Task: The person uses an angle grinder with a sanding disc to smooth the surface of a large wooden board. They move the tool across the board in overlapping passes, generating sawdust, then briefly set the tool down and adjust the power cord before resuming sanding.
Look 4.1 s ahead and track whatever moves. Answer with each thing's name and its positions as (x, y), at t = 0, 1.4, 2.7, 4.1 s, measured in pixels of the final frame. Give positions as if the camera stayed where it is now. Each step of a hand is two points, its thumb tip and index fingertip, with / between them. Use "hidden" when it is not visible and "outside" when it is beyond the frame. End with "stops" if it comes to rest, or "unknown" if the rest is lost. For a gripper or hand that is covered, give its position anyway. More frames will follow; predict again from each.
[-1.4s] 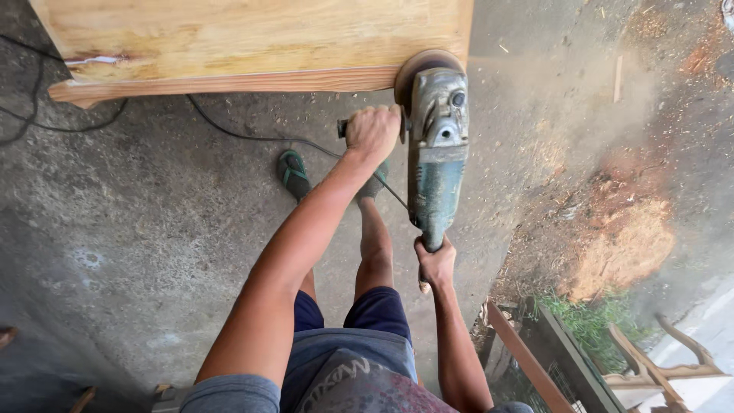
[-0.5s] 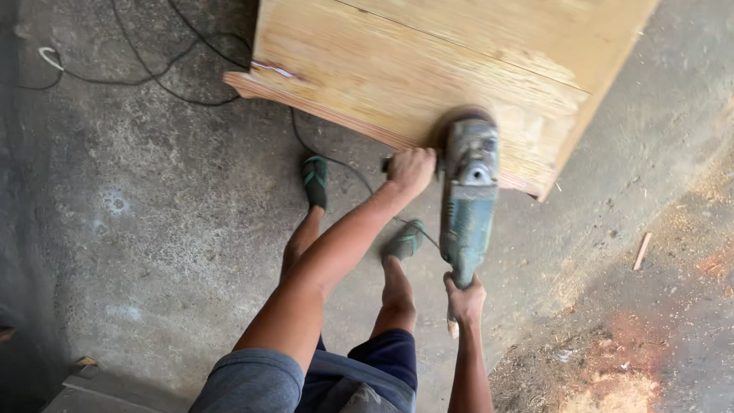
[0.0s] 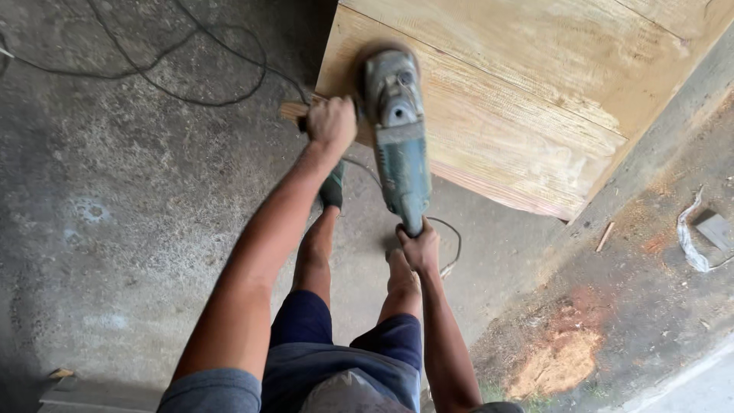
teal angle grinder with sanding disc: (399, 134) (369, 99) (535, 165) (485, 149)
left hand: (349, 111)/(348, 110) (315, 87)/(310, 90) (500, 125)/(493, 124) (452, 125)/(442, 122)
right hand: (400, 230)/(411, 223) (390, 203)/(403, 192) (517, 248)/(521, 244) (497, 242)/(505, 231)

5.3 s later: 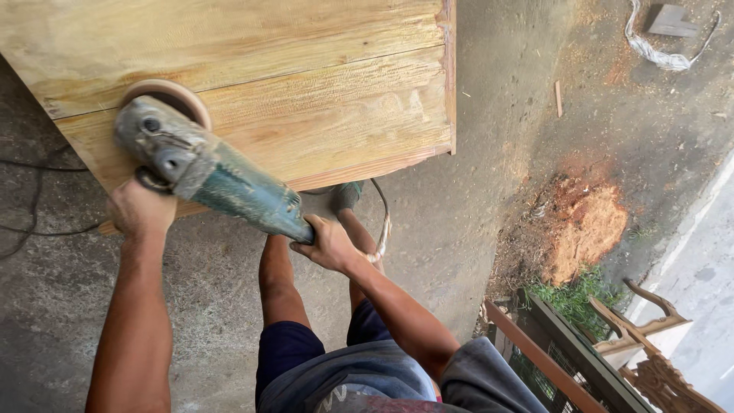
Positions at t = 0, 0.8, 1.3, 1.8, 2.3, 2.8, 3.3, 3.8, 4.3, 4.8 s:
teal angle grinder with sanding disc: (198, 170) (415, 137) (400, 140) (392, 150) (345, 134) (351, 119) (349, 104) outside (327, 93) (316, 76)
left hand: (174, 184)/(159, 190) (354, 116)/(353, 114) (347, 117)/(342, 115) (344, 124)/(340, 120) (310, 118)/(300, 117) (306, 82)/(301, 82) (311, 49)/(304, 48) outside (287, 22)/(282, 24) (287, 7)/(281, 6)
right hand: (296, 246)/(307, 218) (409, 220)/(417, 214) (407, 220)/(415, 215) (401, 229)/(409, 223) (377, 229)/(386, 216) (348, 213)/(359, 206) (324, 196)/(331, 194) (285, 126)/(299, 122) (291, 168)/(298, 167) (291, 163)/(302, 159)

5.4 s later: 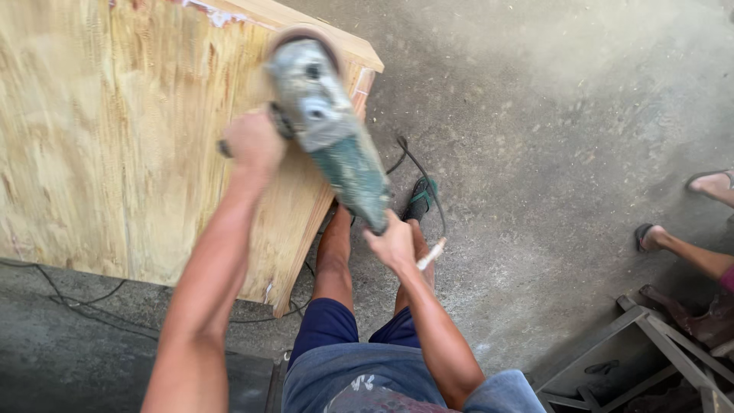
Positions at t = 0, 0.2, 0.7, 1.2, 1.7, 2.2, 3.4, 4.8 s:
teal angle grinder with sanding disc: (328, 134) (410, 158) (302, 82) (423, 144) (403, 135) (395, 141) (398, 136) (364, 188)
left hand: (279, 123)/(274, 126) (352, 130)/(350, 134) (244, 68)/(240, 74) (357, 127)/(358, 131) (351, 144)/(350, 145) (363, 170)/(342, 165) (356, 167)/(357, 164) (336, 210)/(333, 207)
right hand: (368, 230)/(379, 216) (405, 239)/(413, 231) (351, 188)/(364, 174) (428, 234)/(435, 219) (460, 218)/(468, 199) (467, 212)/(475, 196) (494, 197)/(501, 179) (442, 235)/(447, 217)

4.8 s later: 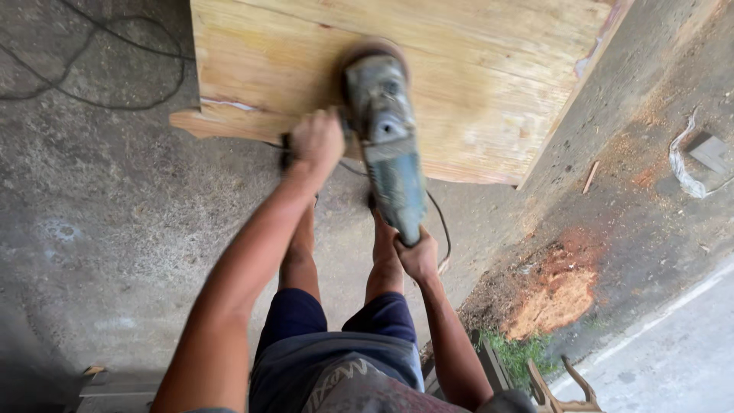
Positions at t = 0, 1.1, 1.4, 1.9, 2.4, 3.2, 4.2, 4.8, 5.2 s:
teal angle grinder with sanding disc: (389, 148) (225, 105) (341, 122) (515, 174) (351, 156) (496, 185) (501, 188) (483, 179) (456, 176)
left hand: (334, 124)/(331, 117) (185, 107)/(172, 107) (290, 109)/(280, 106) (475, 131)/(470, 132) (317, 149)/(301, 148) (455, 155)/(451, 154) (463, 153)/(457, 150) (443, 152)/(440, 144) (418, 163)/(410, 154)
right hand: (397, 236)/(406, 228) (290, 205)/(305, 191) (372, 225)/(385, 212) (472, 247)/(472, 249) (405, 239)/(416, 221) (480, 263)/(481, 259) (489, 261)/(491, 257) (482, 258)/(486, 251) (467, 255)/(473, 245)

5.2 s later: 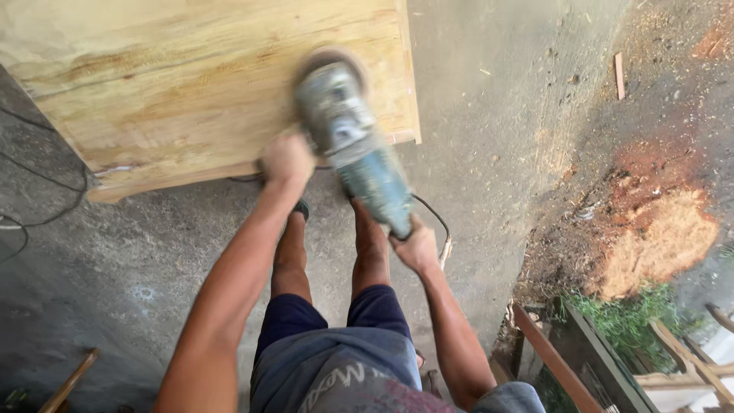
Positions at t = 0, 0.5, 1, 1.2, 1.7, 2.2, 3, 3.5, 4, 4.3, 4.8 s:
teal angle grinder with sanding disc: (353, 148) (418, 147) (314, 140) (248, 150) (193, 155) (458, 118) (181, 182) (306, 160) (335, 152) (242, 179) (162, 178)
left hand: (306, 149)/(296, 142) (359, 122)/(357, 125) (267, 137)/(257, 127) (207, 159)/(188, 145) (167, 159)/(155, 162) (391, 91)/(390, 94) (155, 188)/(142, 185) (255, 162)/(249, 153) (276, 141)/(273, 136) (196, 182)/(198, 180) (131, 187)/(129, 186)
right hand: (389, 233)/(402, 217) (415, 238)/(423, 231) (351, 229)/(363, 213) (300, 234)/(313, 217) (275, 234)/(291, 218) (433, 224)/(441, 226) (240, 253)/(256, 238) (346, 243)/(360, 229) (354, 241)/(365, 240) (282, 254)/(296, 242) (217, 249)/(231, 237)

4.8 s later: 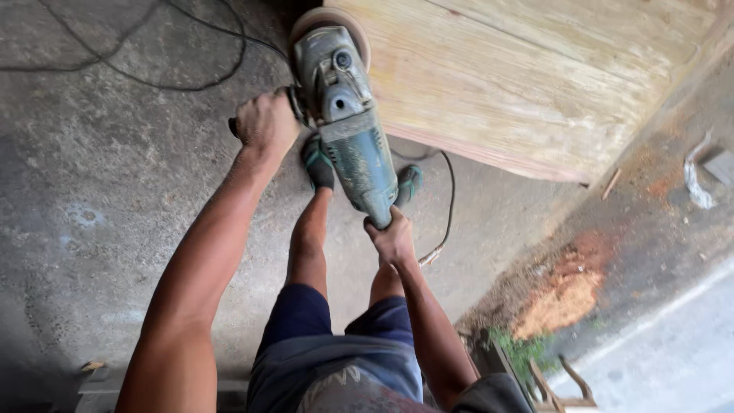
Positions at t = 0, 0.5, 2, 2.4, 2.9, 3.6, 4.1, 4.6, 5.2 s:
teal angle grinder with sanding disc: (347, 125) (365, 145) (391, 120) (385, 118) (407, 128) (476, 153) (543, 182) (519, 174) (517, 172)
left hand: (292, 111)/(286, 109) (311, 133)/(307, 133) (335, 98)/(330, 100) (330, 97)/(326, 100) (370, 117)/(358, 102) (444, 139)/(433, 130) (519, 146)/(513, 142) (489, 145)/(483, 139) (481, 158)/(476, 151)
right hand: (370, 221)/(381, 214) (379, 235)/(389, 225) (398, 213)/(408, 208) (388, 209)/(397, 201) (424, 225)/(437, 213) (483, 241)/(490, 228) (519, 253)/(518, 250) (506, 250)/(508, 244) (516, 259)/(521, 247)

